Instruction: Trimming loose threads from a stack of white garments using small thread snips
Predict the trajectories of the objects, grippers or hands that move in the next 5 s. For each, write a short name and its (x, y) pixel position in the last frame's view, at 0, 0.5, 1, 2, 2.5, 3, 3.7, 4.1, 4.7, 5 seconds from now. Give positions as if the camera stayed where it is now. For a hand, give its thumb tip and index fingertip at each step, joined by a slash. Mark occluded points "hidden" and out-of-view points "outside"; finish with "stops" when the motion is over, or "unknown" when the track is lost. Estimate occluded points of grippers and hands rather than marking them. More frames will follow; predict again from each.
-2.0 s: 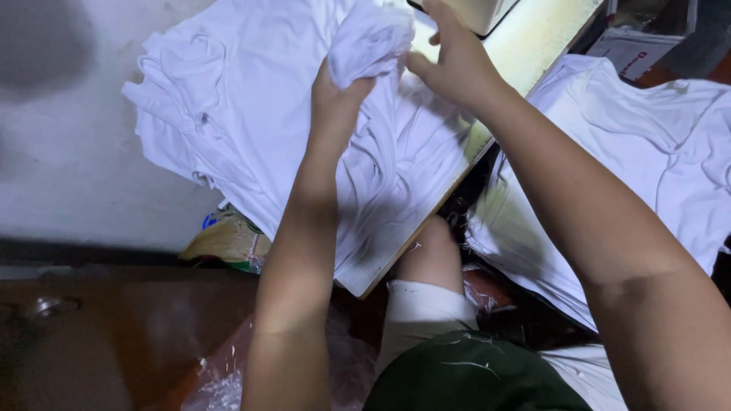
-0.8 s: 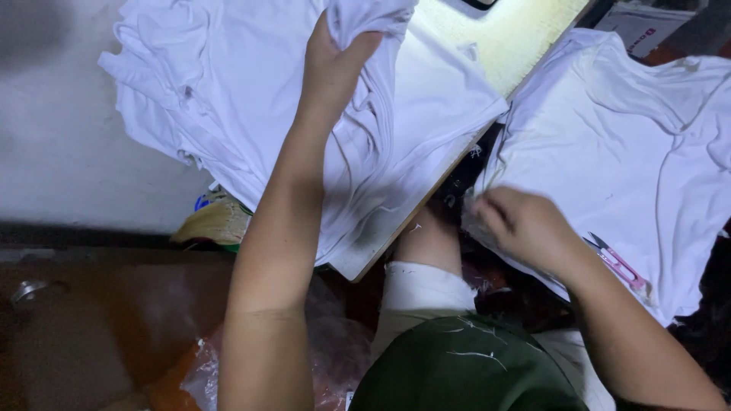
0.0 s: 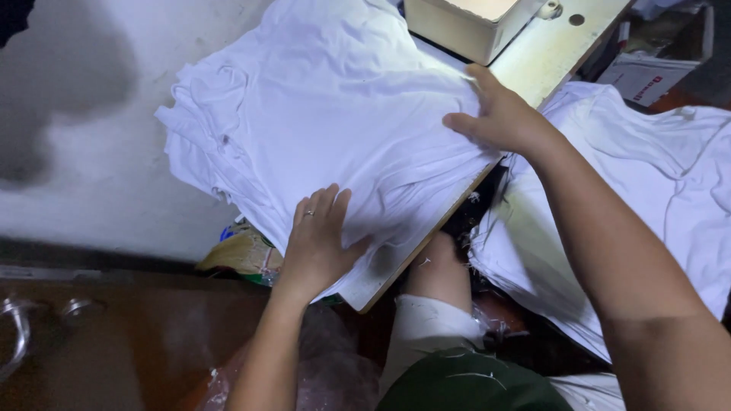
pink thread snips: (605, 291) (605, 291) (605, 291) (605, 291) (605, 291) (616, 300) outside outside outside outside
bunch of hemmed white shirts: (326, 137) (333, 138) (322, 145) (346, 151) (317, 134) stops
bunch of white T-shirts with loose threads: (634, 200) (634, 200) (634, 200) (634, 200) (634, 200) (634, 200) (634, 200) (710, 245) (727, 251) outside
left hand: (370, 245)/(348, 197) (362, 227)/(344, 204) (365, 211)/(352, 199) (284, 148)/(256, 132) (432, 217)/(428, 206) (505, 234)/(504, 224) (546, 305)/(554, 274) (546, 306)/(554, 272) (671, 325)/(650, 329) (676, 355)/(664, 332)
right hand: (454, 114)/(470, 75) (466, 48)/(456, 40) (437, 77)/(447, 57) (360, 187)/(362, 152) (514, 257)/(510, 255) (584, 299)/(594, 279) (677, 338)/(702, 342) (720, 352)/(720, 355) outside/(723, 368) (692, 347)/(690, 356)

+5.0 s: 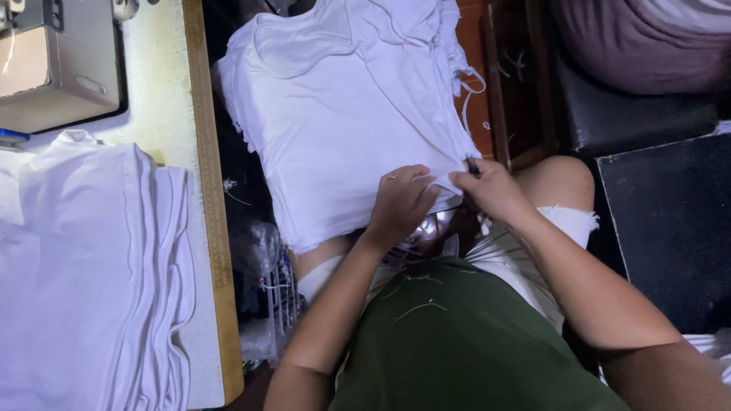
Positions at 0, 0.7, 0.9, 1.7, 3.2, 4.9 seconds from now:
pink thread snips: (474, 171) (482, 154) (490, 147) (462, 146) (459, 164) (552, 33)
bunch of white T-shirts with loose threads: (348, 123) (350, 119) (350, 117) (353, 116) (350, 119) (327, 47)
left hand: (443, 192)/(431, 179) (450, 194)/(439, 154) (442, 175)/(429, 158) (429, 171)/(431, 156) (423, 181)/(431, 155) (119, 146)/(94, 125)
right hand: (453, 171)/(458, 177) (458, 152)/(460, 156) (460, 147)/(467, 152) (431, 147)/(437, 153) (445, 138)/(450, 158) outside

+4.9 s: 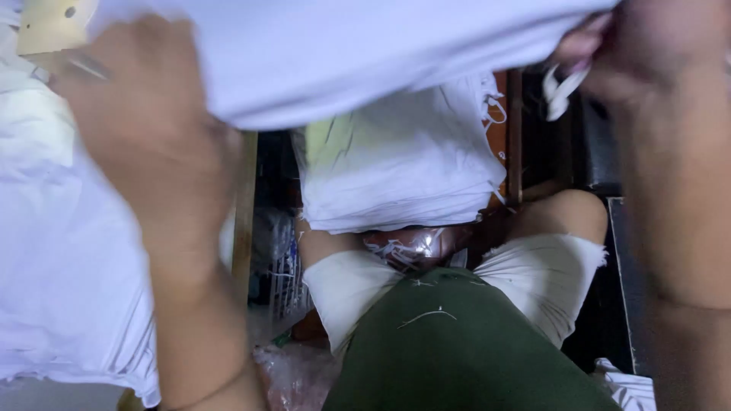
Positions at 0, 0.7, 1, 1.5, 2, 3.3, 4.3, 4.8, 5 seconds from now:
pink thread snips: (580, 55) (495, 151) (509, 155) (501, 155) (497, 146) (491, 114) (471, 116) hidden hidden
bunch of white T-shirts with loose threads: (377, 46) (387, 106) (384, 106) (384, 108) (380, 109) (382, 100) (381, 87) (357, 85) (409, 161)
left hand: (197, 91)/(185, 67) (386, 211)/(366, 166) (459, 176)/(452, 153) (450, 145)/(447, 147) (455, 158)/(445, 141) (446, 125)/(442, 124) (313, 152)/(317, 143) (157, 92)/(102, 75) (128, 89)/(85, 86)
right hand: outside (472, 155)/(475, 152) (491, 149)/(495, 149) (472, 162)/(476, 162) (472, 153)/(475, 157) (464, 114)/(471, 118) (447, 69)/(451, 78) unknown

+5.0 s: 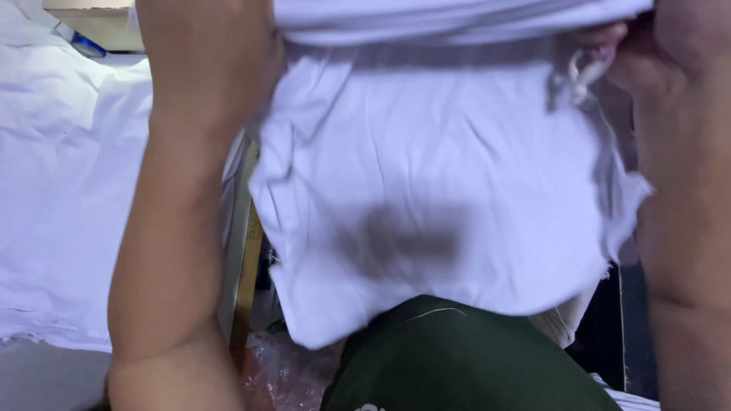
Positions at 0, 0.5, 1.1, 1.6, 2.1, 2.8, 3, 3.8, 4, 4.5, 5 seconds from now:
pink thread snips: hidden hidden (485, 154) (434, 156) (435, 156) (473, 155) (484, 163) (503, 167) (501, 166) (516, 183) (519, 191)
bunch of white T-shirts with loose threads: (440, 160) (418, 88) (392, 110) (389, 105) (389, 105) (389, 105) (389, 105) (399, 104) (401, 104) (401, 93) (406, 84)
left hand: (203, 55)/(159, 47) (336, 151)/(341, 134) (401, 212)/(392, 165) (390, 210)/(382, 166) (385, 210)/(377, 169) (395, 215)/(388, 172) (405, 221)/(396, 175) (469, 178)/(461, 157) (467, 175)/(460, 163) (446, 131)/(447, 123) (441, 101)/(441, 89)

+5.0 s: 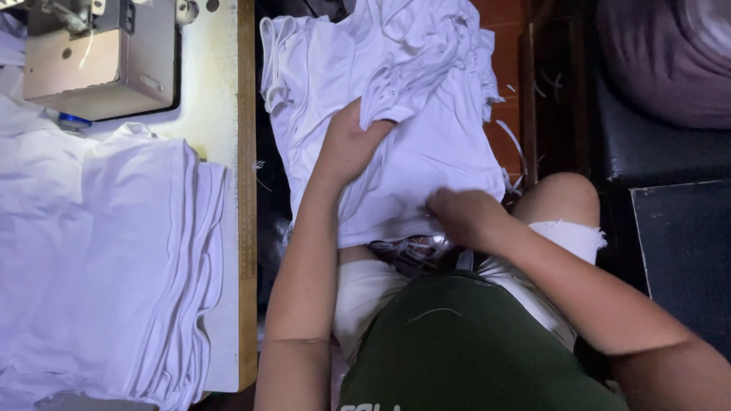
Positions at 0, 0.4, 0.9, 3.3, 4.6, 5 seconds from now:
pink thread snips: (506, 188) (510, 194) (481, 155) hidden (465, 229) (471, 219)
bunch of white T-shirts with loose threads: (371, 97) (375, 118) (372, 114) (399, 59) (380, 132) (380, 128)
left hand: (391, 122)/(391, 108) (446, 168)/(437, 161) (467, 195)/(438, 164) (249, 160)/(239, 124) (448, 247)/(441, 222) (421, 221)/(420, 219)
right hand: (438, 219)/(437, 207) (489, 202)/(498, 198) (457, 154)/(463, 161) (515, 51)/(535, 29) (462, 236)/(441, 206) (459, 217)/(447, 210)

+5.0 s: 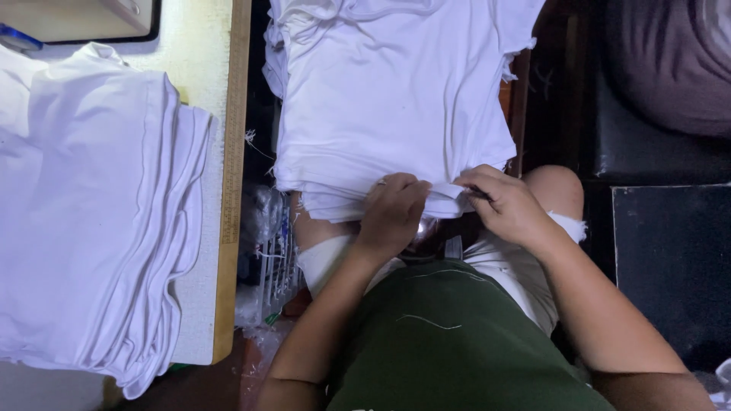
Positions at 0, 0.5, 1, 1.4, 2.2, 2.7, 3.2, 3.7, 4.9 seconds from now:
pink thread snips: (480, 195) (464, 182) (470, 198) (481, 196) (462, 197) (449, 202) (461, 160) (481, 165) (464, 176)
left hand: (427, 194)/(426, 192) (414, 169)/(431, 191) (438, 184)/(437, 208) (430, 187)/(435, 196) (434, 191)/(433, 204) (346, 137)/(341, 129) (446, 196)/(442, 173) (430, 168)/(429, 196) (431, 173)/(430, 188)
right hand: (468, 193)/(456, 184) (448, 180)/(442, 178) (454, 197)/(451, 188) (480, 194)/(472, 184) (460, 200)/(460, 195) (439, 215)/(444, 192) (448, 169)/(450, 174) (465, 169)/(459, 161) (460, 184)/(464, 169)

